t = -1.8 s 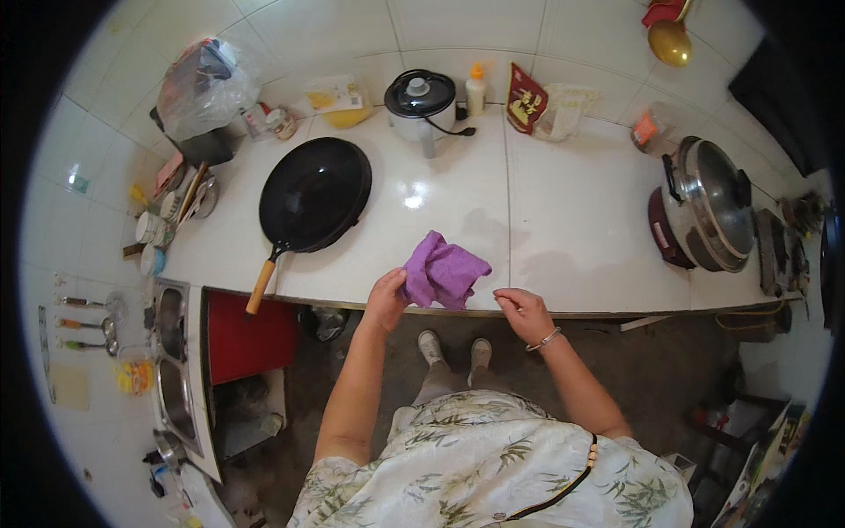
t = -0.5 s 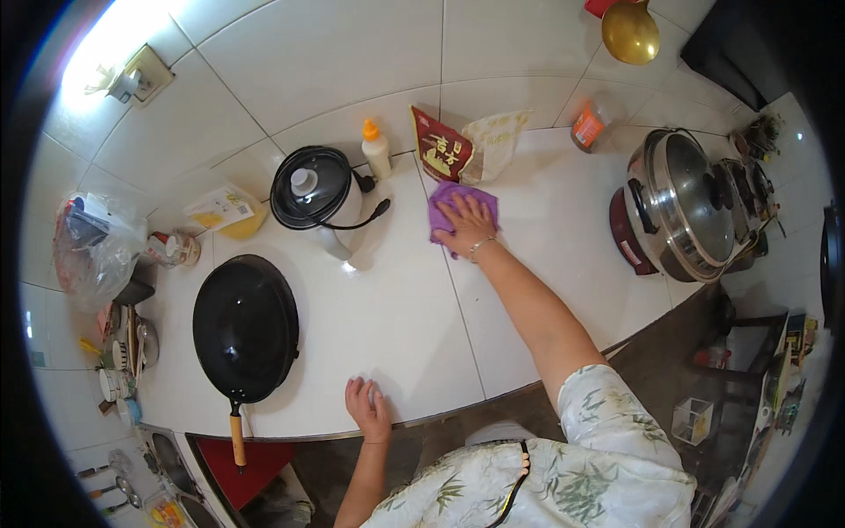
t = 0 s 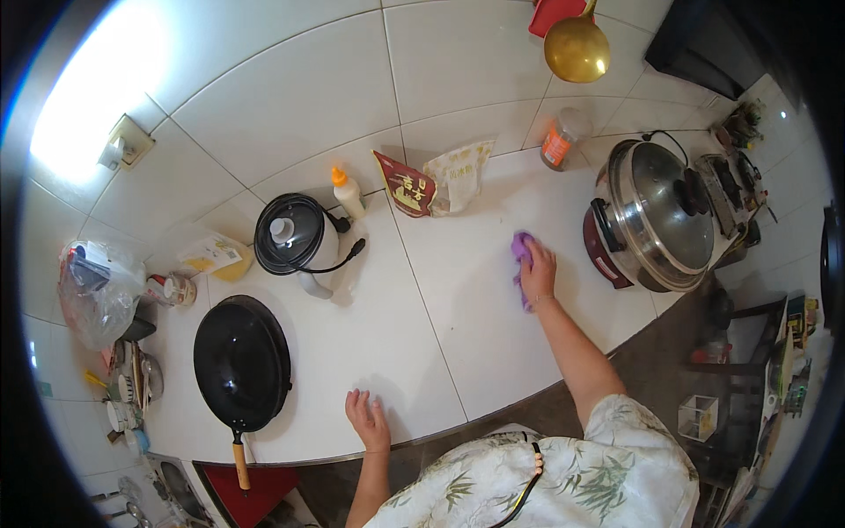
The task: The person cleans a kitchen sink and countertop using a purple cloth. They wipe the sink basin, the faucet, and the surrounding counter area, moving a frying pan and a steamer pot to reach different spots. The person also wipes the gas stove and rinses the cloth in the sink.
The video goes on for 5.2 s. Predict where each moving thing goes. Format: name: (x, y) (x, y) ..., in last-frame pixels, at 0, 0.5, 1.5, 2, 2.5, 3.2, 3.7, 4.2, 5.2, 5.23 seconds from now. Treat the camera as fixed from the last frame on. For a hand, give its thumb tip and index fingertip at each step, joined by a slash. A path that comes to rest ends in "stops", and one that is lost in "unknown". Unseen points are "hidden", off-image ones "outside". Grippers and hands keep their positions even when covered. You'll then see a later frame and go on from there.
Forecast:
purple cloth: (524, 268) (444, 265) (504, 367) (388, 358) (540, 369) (510, 225) (531, 193) (606, 341) (619, 317) (613, 318)
left hand: (374, 404)/(366, 394) (378, 421)/(373, 413) (357, 434)/(352, 426) (346, 449)/(341, 440) (398, 410)/(395, 397) (431, 358)/(429, 335) (433, 357)/(428, 333) (432, 360)/(423, 339) (537, 366)/(534, 348) (539, 365)/(536, 347)
right hand: (525, 257)/(524, 241) (449, 261)/(438, 256) (509, 384)/(502, 370) (373, 390)/(365, 363) (511, 380)/(518, 356) (486, 250)/(481, 227) (497, 209)/(507, 189) (587, 354)/(591, 337) (596, 336)/(593, 315) (591, 340)/(587, 319)

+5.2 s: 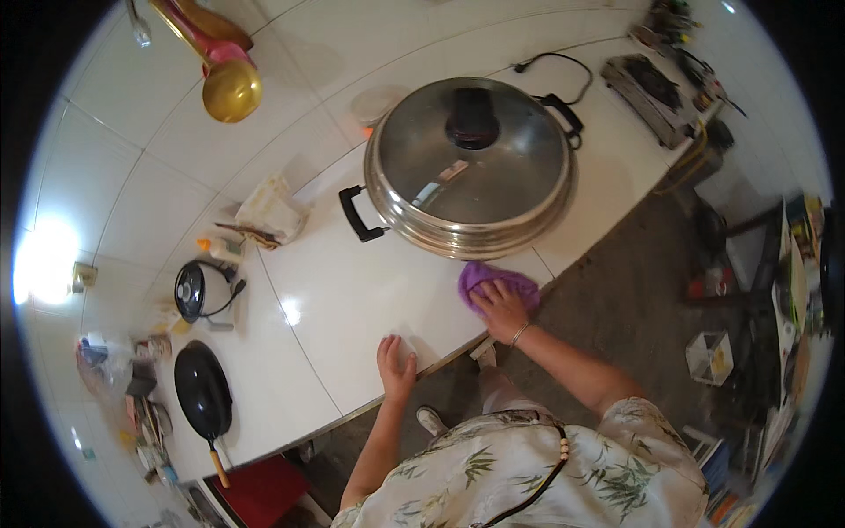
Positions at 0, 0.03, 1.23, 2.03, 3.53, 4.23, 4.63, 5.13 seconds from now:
purple cloth: (496, 288) (488, 290) (570, 234) (571, 231) (537, 202) (449, 149) (495, 217) (466, 248)
steel steamer pot with glass lid: (470, 166) (470, 166) (470, 166) (462, 170) (345, 295) stops
left hand: (411, 356)/(399, 339) (412, 355)/(401, 338) (376, 324)/(361, 312) (343, 242)/(340, 233) (456, 329)/(443, 322) (474, 310)/(450, 304) (467, 311)/(444, 305) (488, 333)/(470, 326)
right hand: (482, 312)/(473, 290) (476, 318)/(465, 296) (555, 250)/(558, 224) (552, 111)/(545, 119) (521, 227)/(514, 204) (435, 180)/(423, 166) (502, 252)/(479, 242) (462, 288)/(443, 275)

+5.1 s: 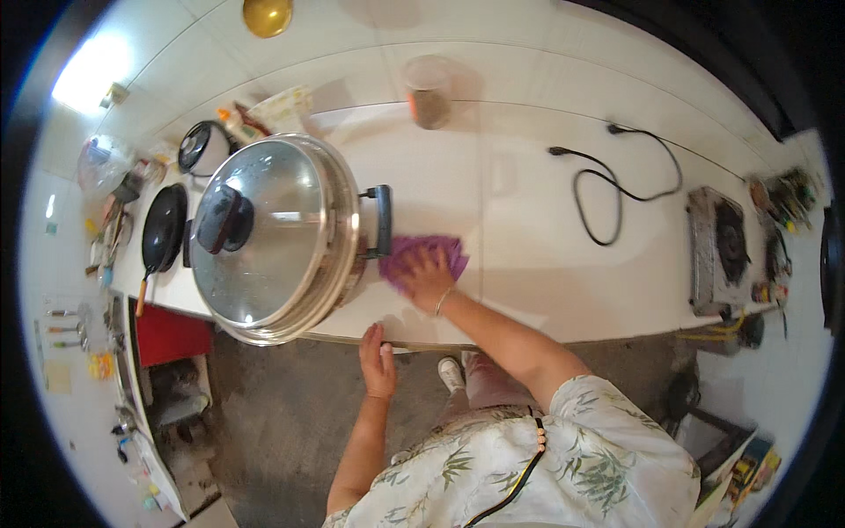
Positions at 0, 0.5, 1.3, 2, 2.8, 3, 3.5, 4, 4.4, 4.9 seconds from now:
purple cloth: (422, 261) (620, 304) (621, 279) stops
black power cord: (613, 185) (613, 185) (613, 185) (617, 188) (595, 197) (584, 200) (571, 201) (574, 205) (575, 194) (615, 207)
left hand: (389, 346)/(381, 328) (424, 347)/(425, 330) (582, 256)/(580, 233) (573, 246)/(563, 232) (562, 197)/(542, 189) (559, 200)/(542, 193) (546, 185)/(544, 188) (545, 197)/(544, 198) (541, 178)/(535, 172) (610, 187)/(623, 172)
right hand: (401, 290)/(396, 267) (591, 304)/(606, 281) (656, 195)/(660, 202) (673, 196)/(675, 184) (631, 246)/(635, 235) (620, 224)/(624, 219) (601, 217)/(602, 214) (601, 194)/(600, 200) (607, 195)/(608, 195) (631, 222)/(620, 214)

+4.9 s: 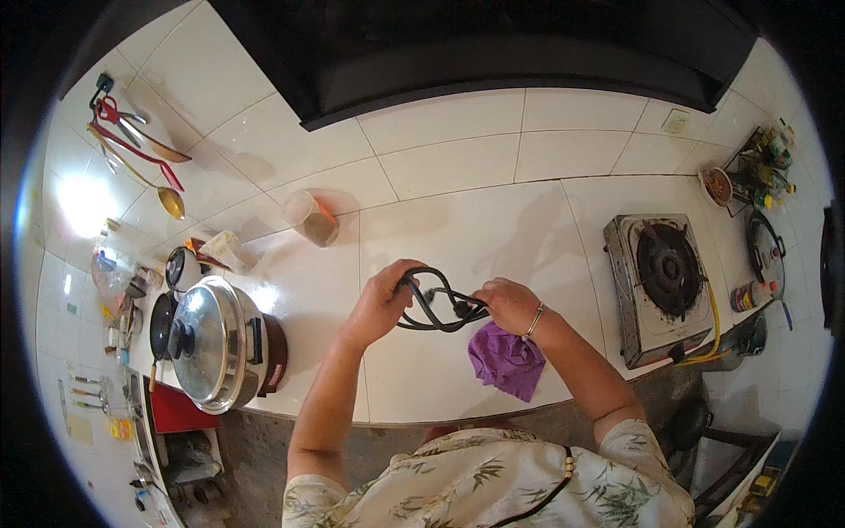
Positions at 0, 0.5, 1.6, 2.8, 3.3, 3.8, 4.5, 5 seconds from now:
purple cloth: (507, 359) (507, 359) (507, 359) (502, 347) (514, 324) (570, 335) (382, 386) (494, 330)
black power cord: (440, 301) (415, 329) (185, 340) stops
left hand: (409, 291)/(424, 271) (387, 303)/(395, 288) (168, 336)/(172, 330) (392, 376)/(395, 355) (490, 341)/(499, 315) (435, 354)/(435, 333) (345, 400)/(341, 386) (341, 419)/(335, 406)
right hand: (487, 304)/(472, 299) (450, 331)/(442, 328) (193, 297)/(195, 305) (501, 365)/(514, 344) (498, 349)/(504, 321) (560, 359)/(573, 340) (380, 411)/(375, 393) (487, 340)/(499, 318)

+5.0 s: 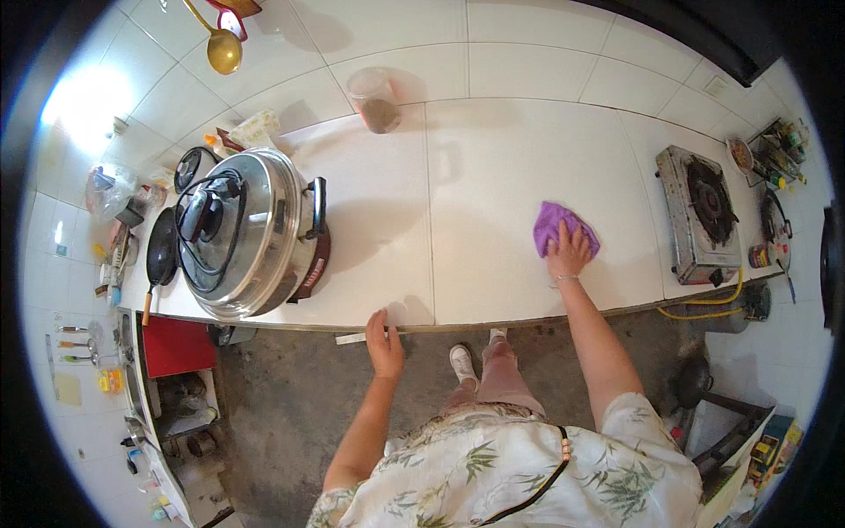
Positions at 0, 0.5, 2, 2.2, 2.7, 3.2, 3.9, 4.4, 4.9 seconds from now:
purple cloth: (564, 231) (402, 231) (613, 126) (625, 172) (663, 331) (662, 283) (665, 159) (648, 105) (626, 173)
left hand: (391, 327)/(384, 312) (374, 331)/(365, 316) (444, 276)/(425, 256) (433, 273)/(420, 253) (430, 335)/(416, 315) (540, 308)/(543, 277) (574, 246)/(572, 218) (577, 253)/(577, 226) (527, 246)/(533, 222)
right hand: (552, 244)/(564, 223) (402, 265)/(391, 246) (588, 161)/(591, 145) (586, 209)/(588, 188) (652, 324)/(653, 317) (645, 296)/(650, 283) (614, 192)/(621, 175) (613, 127)/(625, 120) (580, 221)/(581, 196)

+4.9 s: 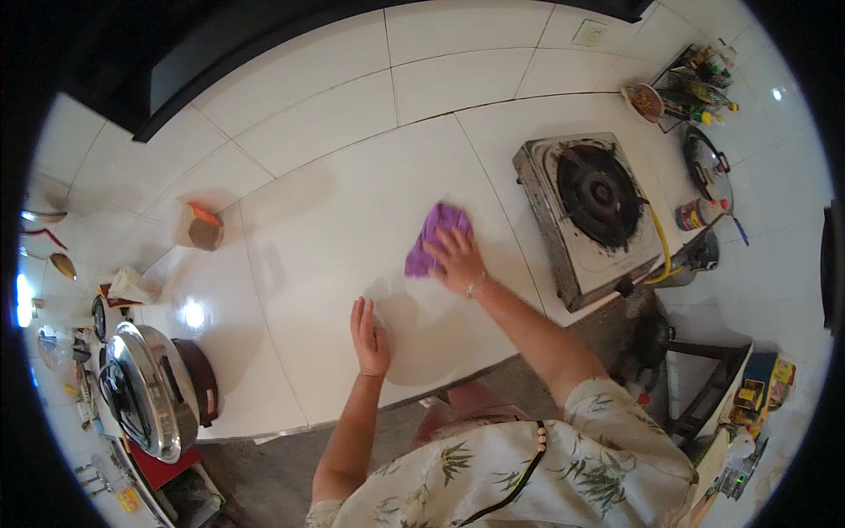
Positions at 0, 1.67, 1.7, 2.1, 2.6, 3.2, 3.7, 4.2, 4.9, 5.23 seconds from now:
purple cloth: (437, 239) (580, 278) (584, 276) (645, 246) (641, 218) (617, 164) (591, 125) (553, 122) (512, 175) (520, 177)
left hand: (372, 326)/(369, 301) (542, 250)/(518, 242) (543, 250)/(516, 242) (551, 252)/(517, 248) (552, 260)/(521, 250) (555, 274)/(527, 262) (559, 275)/(535, 259) (564, 270)/(529, 263) (559, 273)/(529, 260) (563, 267)/(534, 254)
right hand: (433, 270)/(427, 242) (592, 299)/(584, 288) (595, 297)/(588, 287) (651, 257)/(650, 244) (647, 207)/(644, 201) (616, 159)/(612, 153) (597, 132)/(592, 113) (551, 126)/(535, 114) (502, 190)/(492, 178) (519, 187)/(508, 177)

